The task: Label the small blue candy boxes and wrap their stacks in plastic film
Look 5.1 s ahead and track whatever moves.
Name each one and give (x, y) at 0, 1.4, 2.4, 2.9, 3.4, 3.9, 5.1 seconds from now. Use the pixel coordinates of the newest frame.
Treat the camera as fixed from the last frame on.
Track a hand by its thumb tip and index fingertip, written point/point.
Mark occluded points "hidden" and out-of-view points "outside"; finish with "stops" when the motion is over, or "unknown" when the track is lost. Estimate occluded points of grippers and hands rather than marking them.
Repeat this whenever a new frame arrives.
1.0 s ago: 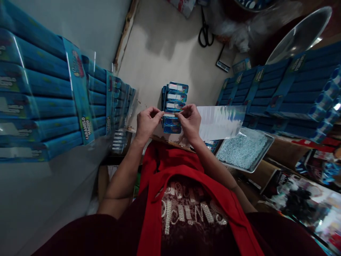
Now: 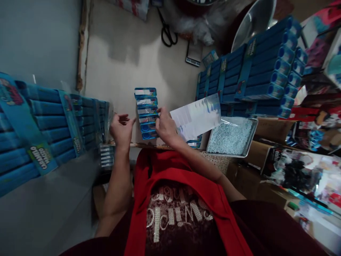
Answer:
bundle of blue candy boxes: (148, 114) (148, 114) (148, 114) (148, 114) (148, 114) (148, 114) (139, 116)
holographic sticker strip: hidden (186, 131) (145, 129) (147, 127) (145, 129) (145, 129) hidden
holographic sticker strip: hidden hidden hidden hidden (152, 146) (145, 137) hidden
left hand: (136, 117)/(129, 117) (177, 107)/(178, 113) (138, 128)/(137, 130) (142, 124)/(135, 123) (147, 149)/(145, 145) (139, 136)/(138, 140) (138, 117)/(138, 112)
right hand: (158, 118)/(154, 111) (194, 129)/(194, 131) (150, 127)/(152, 130) (150, 124)/(160, 127) (147, 129)/(160, 133) (150, 133)/(159, 132) (148, 116)/(150, 106)

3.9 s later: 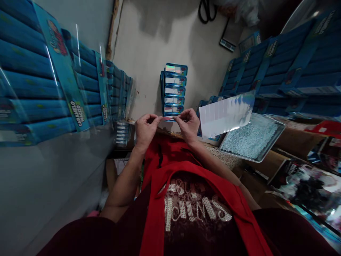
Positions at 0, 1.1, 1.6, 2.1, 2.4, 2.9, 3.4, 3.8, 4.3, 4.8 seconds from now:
bundle of blue candy boxes: (174, 91) (165, 96) (142, 12) (138, 32) stops
holographic sticker sheet: (226, 115) (226, 115) (226, 115) (226, 115) (226, 117) (221, 123) (224, 124) (227, 125) stops
holographic sticker strip: hidden hidden hidden hidden hidden hidden hidden (207, 94) (173, 85) (174, 83)
left hand: (162, 117)/(160, 121) (168, 95)/(164, 92) (152, 0)/(146, 6) (145, 27)/(134, 15) (204, 78)/(201, 70) (217, 105)/(217, 106) (216, 108)/(215, 110) (188, 76)/(195, 90) (177, 90)/(173, 83) (163, 81)/(166, 84)
right hand: (173, 115)/(182, 117) (177, 96)/(177, 87) (188, 77)/(184, 73) (227, 108)/(230, 89) (243, 102)/(240, 92) (226, 109)/(221, 101) (235, 128)/(231, 129) (218, 88)/(215, 97) (173, 78)/(178, 87) (177, 78)/(182, 88)

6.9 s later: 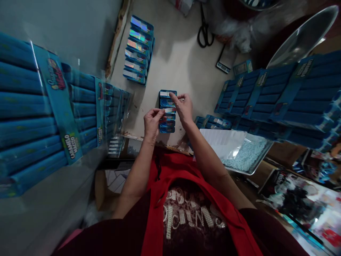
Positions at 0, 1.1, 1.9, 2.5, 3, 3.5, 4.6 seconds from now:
holographic sticker sheet: (223, 144) (223, 144) (211, 144) (205, 145) (201, 144) (198, 146) (201, 142)
holographic sticker strip: (169, 110) (167, 102) stops
left hand: (166, 108)/(162, 112) (157, 102)/(152, 100) (227, 131)/(225, 132) (222, 130)/(222, 131) (216, 129)/(215, 129) (221, 132)/(219, 133) (222, 130)/(220, 130)

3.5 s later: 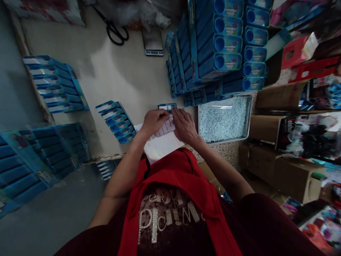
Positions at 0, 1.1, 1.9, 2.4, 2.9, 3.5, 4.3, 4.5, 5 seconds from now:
holographic sticker sheet: (163, 139) (167, 133) (172, 124) stops
holographic sticker strip: hidden hidden (116, 132) (117, 130) (117, 120) (119, 118) (114, 120) stops
holographic sticker strip: hidden hidden hidden hidden hidden (126, 125) (115, 133) (115, 128) (116, 127)
left hand: (168, 117)/(169, 119) (170, 114)/(170, 115) (81, 139)/(112, 132) (108, 131)/(108, 134) (106, 121)/(107, 124) (110, 121)/(107, 124) (110, 132)/(111, 135) (110, 129)/(110, 131) (112, 128)/(111, 131)
right hand: (176, 122)/(171, 110) (178, 128)/(174, 120) (106, 137)/(120, 135) (110, 128)/(119, 129) (116, 118)/(119, 118) (118, 115)/(127, 112) (113, 128)/(124, 121) (116, 124)/(125, 119) (119, 124)/(123, 119)

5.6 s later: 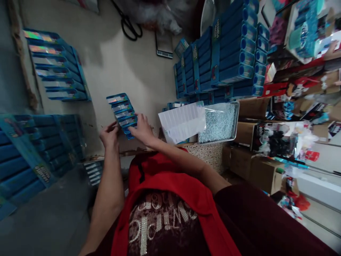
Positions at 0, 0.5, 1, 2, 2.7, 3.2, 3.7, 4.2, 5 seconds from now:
holographic sticker strip: hidden hidden hidden hidden (214, 129) (158, 146) (126, 134) (127, 130) (129, 129)
left hand: (120, 122)/(116, 124) (195, 105)/(190, 104) (190, 105)/(190, 107) (193, 107)/(192, 109) (198, 105)/(190, 105) (156, 144)/(149, 142) (121, 135)/(120, 139) (120, 130)/(119, 133) (125, 143)/(131, 143)
right hand: (133, 127)/(132, 117) (201, 110)/(197, 103) (198, 114)/(192, 107) (199, 118)/(192, 115) (218, 131)/(215, 134) (162, 147)/(164, 145) unknown

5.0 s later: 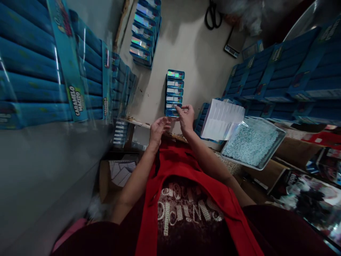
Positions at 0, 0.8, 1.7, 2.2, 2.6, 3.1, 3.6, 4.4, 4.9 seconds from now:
bundle of blue candy boxes: (174, 93) (174, 93) (173, 93) (155, 14) (142, 1) (142, 4) stops
holographic sticker sheet: (223, 120) (223, 120) (223, 120) (223, 120) (223, 120) (223, 120) (222, 123) (219, 120) (222, 111)
holographic sticker strip: (174, 119) (168, 114) hidden hidden hidden hidden hidden hidden hidden
left hand: (166, 115)/(166, 120) (164, 111)/(162, 114) (176, 98)/(164, 88) (158, 43)/(144, 9) (138, 1)/outside outside (216, 121)/(206, 116) (210, 116)/(200, 104) (218, 112)/(206, 103)
right hand: (175, 104)/(182, 108) (172, 111)/(179, 111) (177, 99)/(177, 95) (161, 37)/(166, 31) (146, 17)/(152, 13) (147, 68)/(150, 44) unknown

